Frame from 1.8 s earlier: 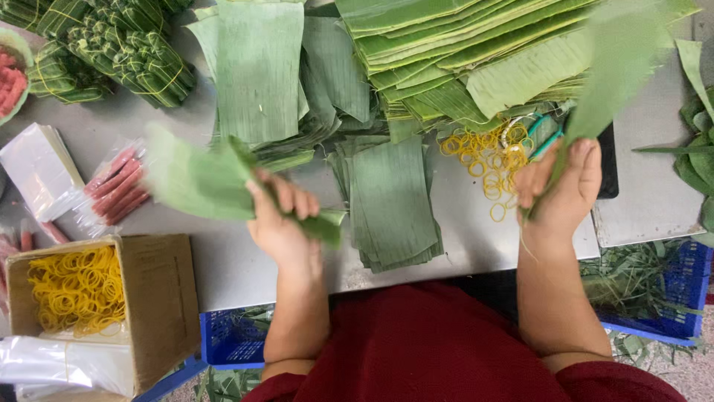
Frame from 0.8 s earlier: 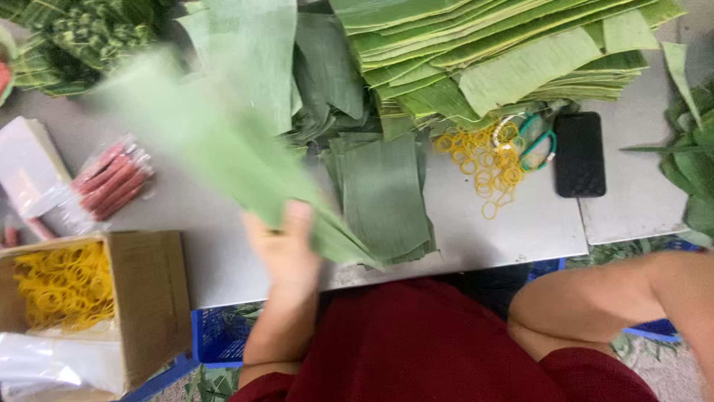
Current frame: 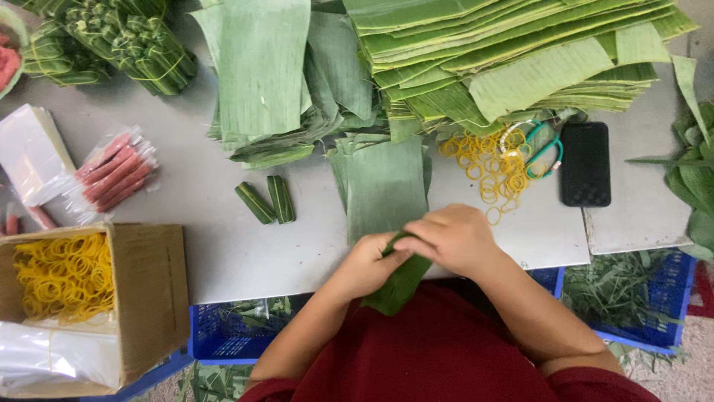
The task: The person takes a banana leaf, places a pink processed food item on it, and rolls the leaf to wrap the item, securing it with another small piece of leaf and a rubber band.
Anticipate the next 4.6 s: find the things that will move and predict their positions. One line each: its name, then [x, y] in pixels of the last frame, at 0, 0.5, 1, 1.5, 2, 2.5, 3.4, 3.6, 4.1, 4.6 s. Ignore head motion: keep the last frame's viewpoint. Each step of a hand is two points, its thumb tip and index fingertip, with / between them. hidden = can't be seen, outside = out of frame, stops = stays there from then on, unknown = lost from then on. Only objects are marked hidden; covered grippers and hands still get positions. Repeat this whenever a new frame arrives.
folded banana leaf wrapper: [399, 274] [404, 187] [380, 195] [378, 196] [380, 199] [383, 198] [385, 197] [386, 197] [394, 198] [394, 198]
bunch of plastic-wrapped pink sausages: [116, 173] [116, 173] [101, 181] [188, 172] [213, 198] stops
small banded leaf roll: [255, 202] [255, 202] [255, 202] [261, 216] [280, 238] [287, 201] [303, 195] stops
small banded leaf roll: [281, 199] [281, 199] [281, 199] [281, 199] [281, 199] [291, 177] [321, 192] stops
plastic-wrapped pink sausage: hidden hidden hidden hidden hidden hidden hidden [203, 189] [375, 219] [382, 217]
left hand: [408, 252]/[414, 248] [266, 184]/[264, 183] [147, 152]/[123, 133] [233, 204]/[236, 196] [260, 229]/[253, 203] [313, 198]/[263, 167] [211, 194]/[192, 185] [206, 197]/[197, 197] [362, 219]/[368, 204] [369, 213]/[376, 200]
right hand: [401, 249]/[411, 235] [417, 207]/[414, 191] [388, 241]/[370, 223] [384, 245]/[367, 225] [386, 247]/[369, 226] [394, 235]/[374, 217] [390, 242]/[370, 226] [390, 245]/[370, 226] [398, 237]/[393, 216] [409, 228]/[405, 206]

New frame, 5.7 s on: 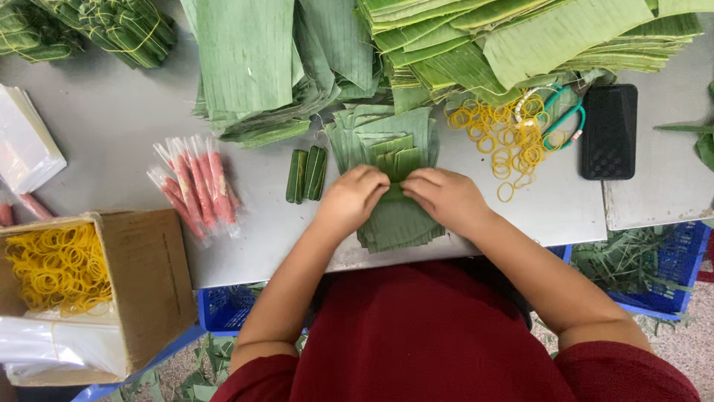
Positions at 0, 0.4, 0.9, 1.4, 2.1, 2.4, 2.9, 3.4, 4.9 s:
folded banana leaf wrapper: [394, 173] [393, 164] [394, 190] [392, 194] [399, 178] [396, 173] [390, 144] [403, 191] [424, 219]
grey-green banana leaf sheet: [399, 128] [399, 128] [393, 150] [380, 158] [393, 145] [393, 138] [390, 134] hidden hidden
left hand: [386, 193]/[385, 184] [387, 183]/[382, 172] [397, 243]/[396, 233] [383, 199]/[381, 193] [390, 191]/[385, 179] [390, 187]/[387, 174] [385, 159]/[382, 131] [412, 200]/[410, 173] [402, 217]/[428, 203]
right hand: [407, 196]/[404, 183] [407, 188]/[402, 176] [411, 218]/[403, 196] [395, 207]/[393, 193] [401, 195]/[400, 174] [400, 191]/[398, 171] [397, 159]/[395, 133] [415, 183]/[405, 160] [405, 228]/[406, 210]

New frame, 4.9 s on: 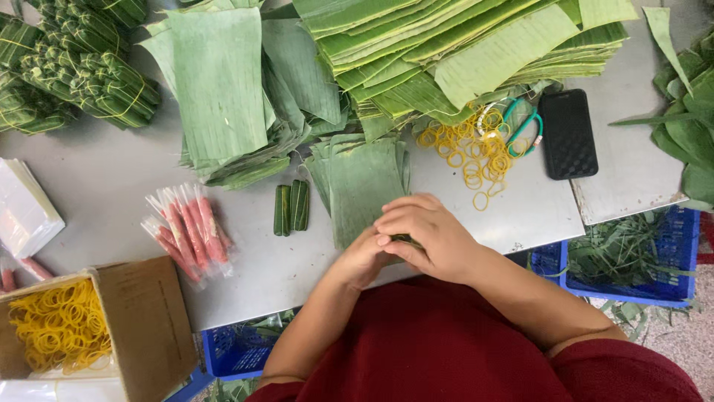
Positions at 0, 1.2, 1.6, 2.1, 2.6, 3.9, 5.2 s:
folded banana leaf wrapper: [402, 239] [409, 236] [401, 230] [410, 229] [410, 233] [371, 221] [376, 266]
pile of yellow rubber bands: [469, 151] [469, 151] [469, 151] [469, 151] [464, 131] [444, 147] [444, 147]
left hand: [384, 238]/[411, 221] [424, 261]/[391, 202] [414, 262]/[387, 195] [418, 266]/[401, 194] [417, 266]/[395, 197] [374, 254]/[365, 191] [379, 314]/[384, 226]
right hand: [385, 249]/[383, 232] [477, 110]/[487, 104] [494, 133]/[495, 128] [509, 171]/[516, 169] [453, 126]/[460, 114] [389, 265]/[395, 260] [402, 239]/[392, 248]

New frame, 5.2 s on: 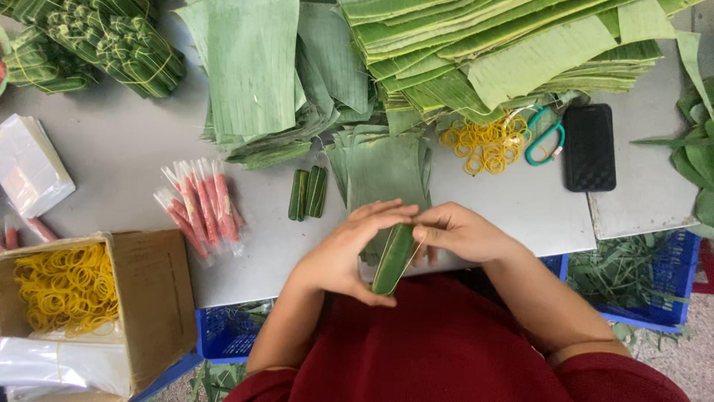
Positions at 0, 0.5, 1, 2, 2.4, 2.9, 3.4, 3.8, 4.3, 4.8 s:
folded banana leaf wrapper: [394, 259] [296, 194] [298, 191] stops
yellow rubber band: [392, 257] [299, 194] hidden hidden hidden hidden hidden hidden hidden hidden
large glossy banana leaf: [446, 13] outside [428, 27] [458, 95] [464, 103] [570, 41] [467, 43] stops
glossy green banana leaf wrapper: hidden hidden hidden hidden hidden [210, 194] [398, 217] [397, 229] [401, 232] [389, 191]
left hand: [392, 306]/[407, 219] [300, 216]/[280, 178] [335, 190]/[310, 160] [343, 163]/[350, 167] [371, 154]/[385, 138] [236, 186]/[245, 180] [391, 234]/[406, 219] [393, 217]/[404, 216] [396, 241]/[387, 236] [230, 189]/[215, 185]
right hand: [418, 235]/[406, 244] [379, 32]/outside unknown

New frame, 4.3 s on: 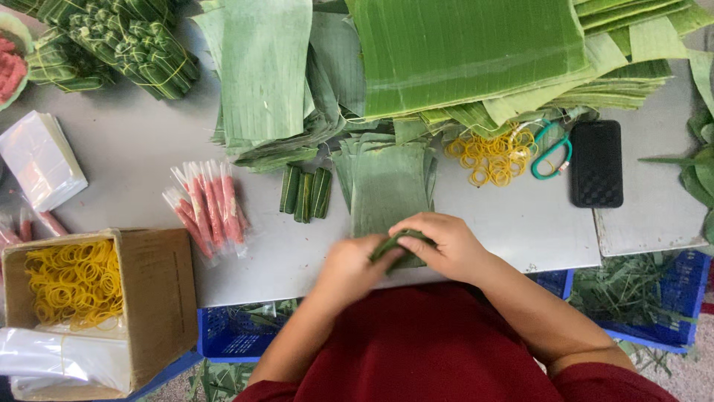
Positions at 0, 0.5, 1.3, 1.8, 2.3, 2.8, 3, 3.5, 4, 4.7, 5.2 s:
glossy green banana leaf wrapper: [399, 242] [389, 201] [393, 201] [393, 201] [391, 200] [394, 194] [389, 185] [393, 216] [394, 204] [392, 191] [389, 166]
grey-green banana leaf sheet: [387, 188] [387, 188] [387, 188] [387, 188] [387, 188] [387, 188] [387, 188] [389, 185] [404, 180] [408, 170] [401, 161]
left hand: [394, 251]/[385, 245] [232, 195]/[216, 191] [364, 210]/[375, 205] [372, 217]/[363, 223] [392, 230]/[389, 215] [389, 212]/[388, 198] [386, 201]/[384, 187] [391, 255]/[392, 244] [391, 197]/[386, 189] [387, 202]/[386, 188] [385, 181]/[385, 157]
right hand: [407, 238]/[402, 224] [388, 236]/[374, 221] [414, 222]/[411, 230] [414, 215]/[428, 223] [406, 231]/[403, 214] [402, 212]/[401, 195] [400, 200]/[398, 188] [407, 230]/[401, 213] [405, 221]/[401, 200] [399, 204]/[400, 188] [401, 180]/[394, 157]

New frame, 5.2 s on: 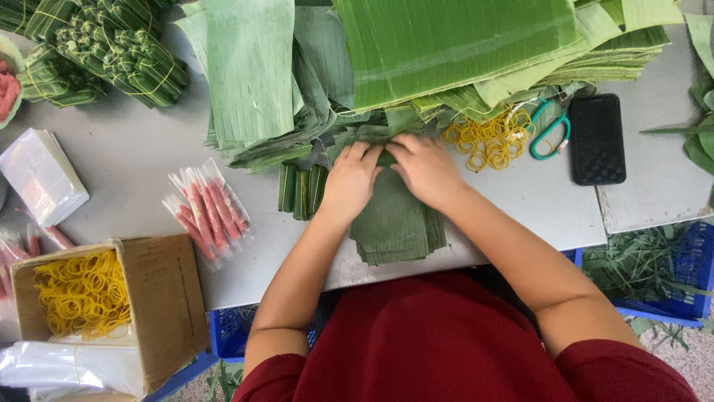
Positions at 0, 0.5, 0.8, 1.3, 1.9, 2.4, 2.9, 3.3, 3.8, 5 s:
glossy green banana leaf wrapper: [385, 155] [392, 203] [401, 210] [412, 209] [431, 235] [436, 236] [390, 224] [369, 244] [390, 217] [392, 233]
yellow rubber band: hidden hidden hidden hidden hidden hidden hidden hidden [414, 214] [400, 227]
left hand: [382, 171]/[380, 146] [396, 205]/[397, 181] [409, 216]/[405, 187] [417, 232]/[412, 183] [408, 229]/[442, 216] [427, 268]/[442, 213] [402, 250]/[383, 199] [391, 259]/[350, 220] [395, 257]/[397, 189] [423, 256]/[374, 203]
right hand: [397, 168]/[389, 146] [411, 201]/[401, 165] [412, 243]/[400, 205] [415, 233]/[405, 195] [412, 238]/[413, 218] [445, 220]/[438, 221] [469, 142]/[476, 130] [494, 115]/[500, 111] [418, 211]/[417, 212] [423, 237]/[400, 205]

